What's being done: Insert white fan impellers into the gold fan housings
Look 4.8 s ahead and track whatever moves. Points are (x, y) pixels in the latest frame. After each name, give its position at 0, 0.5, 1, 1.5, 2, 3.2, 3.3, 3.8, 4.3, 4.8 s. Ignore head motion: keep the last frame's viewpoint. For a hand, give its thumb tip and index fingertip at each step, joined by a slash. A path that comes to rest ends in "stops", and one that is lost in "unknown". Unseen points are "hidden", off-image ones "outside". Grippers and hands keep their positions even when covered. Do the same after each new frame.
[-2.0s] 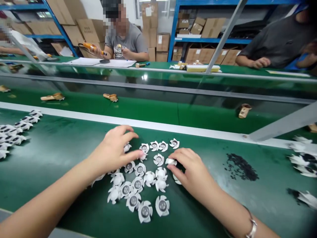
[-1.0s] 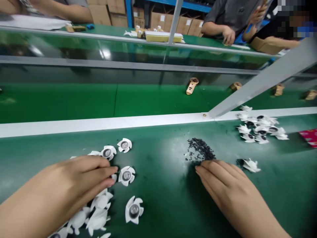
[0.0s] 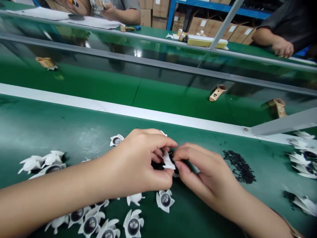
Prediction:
gold fan housing: (217, 93) (217, 93) (217, 93) (192, 85) (194, 139) (173, 152) (171, 151) (172, 96) (165, 95) (138, 100)
white fan impeller: (168, 161) (170, 161) (165, 141) (154, 130) (165, 140) (164, 157) (163, 155) (174, 91) (166, 87) hidden
left hand: (167, 169)/(178, 160) (168, 170)/(180, 155) (167, 152)/(168, 130) (157, 147)/(161, 109) (175, 157)/(166, 122) (173, 171)/(190, 130) (170, 163)/(184, 127) (152, 139)/(154, 136) (153, 137)/(152, 131) (149, 140)/(149, 131)
right hand: (181, 164)/(177, 169) (183, 163)/(177, 166) (194, 126)/(184, 123) (186, 91)/(188, 92) (186, 159)/(185, 151) (182, 191)/(190, 206) (177, 190)/(184, 201) (182, 96)/(185, 94) (173, 103)/(176, 97) (196, 121)/(191, 111)

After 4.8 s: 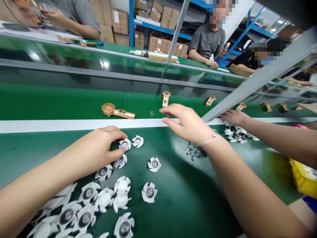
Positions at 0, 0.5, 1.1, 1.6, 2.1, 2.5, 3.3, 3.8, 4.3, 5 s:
gold fan housing: (166, 99) (166, 99) (166, 99) (166, 99) (166, 99) (129, 98) (140, 137) (144, 142) (136, 141) (134, 107)
white fan impeller: (125, 144) (98, 139) (100, 135) (123, 152) (127, 145) (102, 119) (128, 139) (132, 141) (131, 118) (131, 101)
left hand: (127, 147)/(126, 140) (94, 140)/(94, 137) (74, 140)/(71, 136) (101, 172)/(98, 157) (95, 163)/(94, 150) (49, 110)/(61, 116) (96, 164)/(83, 142) (100, 169)/(85, 150) (92, 141)/(112, 140) (97, 149)/(96, 141)
right hand: (161, 122)/(157, 115) (135, 136)/(133, 143) (128, 142)/(131, 141) (106, 155)/(103, 165) (112, 159)/(92, 165) (120, 97)/(126, 95) (121, 160)/(112, 146) (119, 167)/(110, 152) (121, 166)/(110, 152) (128, 103)/(133, 100)

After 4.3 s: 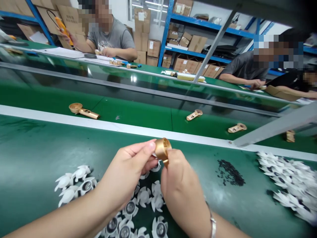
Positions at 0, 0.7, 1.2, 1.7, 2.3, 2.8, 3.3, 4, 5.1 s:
gold fan housing: (162, 149) (159, 117) (139, 114) stops
gold fan housing: (194, 115) (194, 115) (194, 115) (194, 115) (194, 115) (194, 115) (194, 115) (165, 123) (171, 158)
white fan impeller: (158, 129) (157, 112) (135, 108) stops
white fan impeller: hidden (136, 154) (136, 150) (136, 147) (157, 164) (159, 161) (155, 155) (142, 132) (159, 153)
left hand: (159, 142)/(164, 144) (143, 149)/(138, 143) unknown
right hand: (170, 167)/(163, 153) (166, 115)/(168, 113) (244, 187)/(236, 186) (235, 180)/(229, 184) (177, 170)/(176, 176) (167, 159)/(165, 165) (171, 166)/(156, 160) (166, 127)/(164, 118) (163, 168)/(163, 154)

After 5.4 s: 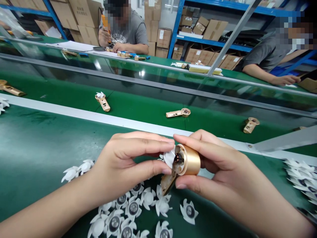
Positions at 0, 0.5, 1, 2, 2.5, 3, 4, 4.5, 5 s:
gold fan housing: (183, 163) (183, 167) (199, 122) (107, 101) stops
gold fan housing: (178, 113) (178, 113) (178, 113) (178, 113) (178, 113) (178, 113) (178, 113) (178, 113) (110, 88)
white fan impeller: (148, 171) (148, 171) (148, 171) (148, 151) (146, 154) (153, 151) (173, 170) (129, 114) (82, 84)
left hand: (169, 171)/(181, 151) (174, 172)/(184, 153) (159, 162)/(151, 150) (152, 157)/(151, 148) (148, 165)/(150, 151) (152, 158)/(161, 148) (177, 182)/(177, 162) (122, 113)/(121, 102) (78, 82)/(77, 77)
right hand: (175, 177)/(178, 162) (179, 174)/(170, 141) (187, 113)/(193, 113) (239, 176)/(241, 188) unknown

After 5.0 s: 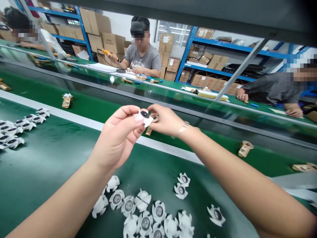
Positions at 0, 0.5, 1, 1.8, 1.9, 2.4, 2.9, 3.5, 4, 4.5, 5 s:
gold fan housing: (155, 118) (246, 209) (248, 212) (223, 173) (217, 154) (217, 148) stops
white fan impeller: hidden hidden hidden (203, 159) (203, 141) hidden hidden hidden hidden hidden hidden
white fan impeller: (144, 118) (236, 211) (237, 213) (208, 162) (206, 143) hidden hidden hidden hidden hidden hidden
white fan impeller: (181, 191) (181, 191) (181, 191) (181, 191) (181, 191) (175, 190) (175, 186) (175, 184) (177, 180) (201, 218) (202, 217)
left hand: (145, 117)/(140, 112) (215, 210)/(241, 196) (227, 225)/(248, 203) (208, 187)/(206, 155) (197, 175)/(190, 155) (186, 194)/(182, 192) (183, 188)/(183, 188) (188, 196)/(187, 185) (190, 192)/(187, 181) outside/(214, 203) outside/(211, 198)
right hand: (154, 126)/(155, 113) (228, 227)/(226, 176) (220, 215)/(221, 173) (204, 170)/(206, 150) (200, 147)/(205, 141) (257, 191)/(247, 176) outside/(287, 232) outside outside (227, 228)/(242, 214) (218, 217)/(227, 204)

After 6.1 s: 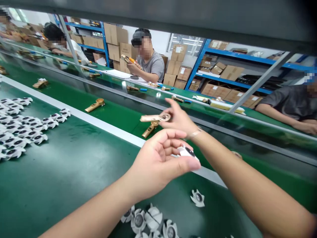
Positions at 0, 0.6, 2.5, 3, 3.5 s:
gold fan housing: (156, 118) (250, 220) hidden (184, 130) (184, 130)
gold fan housing: (267, 174) (267, 174) (267, 174) (130, 115) (133, 126)
white fan impeller: (188, 154) (246, 229) hidden hidden hidden
left hand: (199, 163)/(184, 139) outside/(258, 229) (91, 139)/(91, 131) unknown
right hand: (159, 122)/(163, 101) outside/(273, 177) unknown

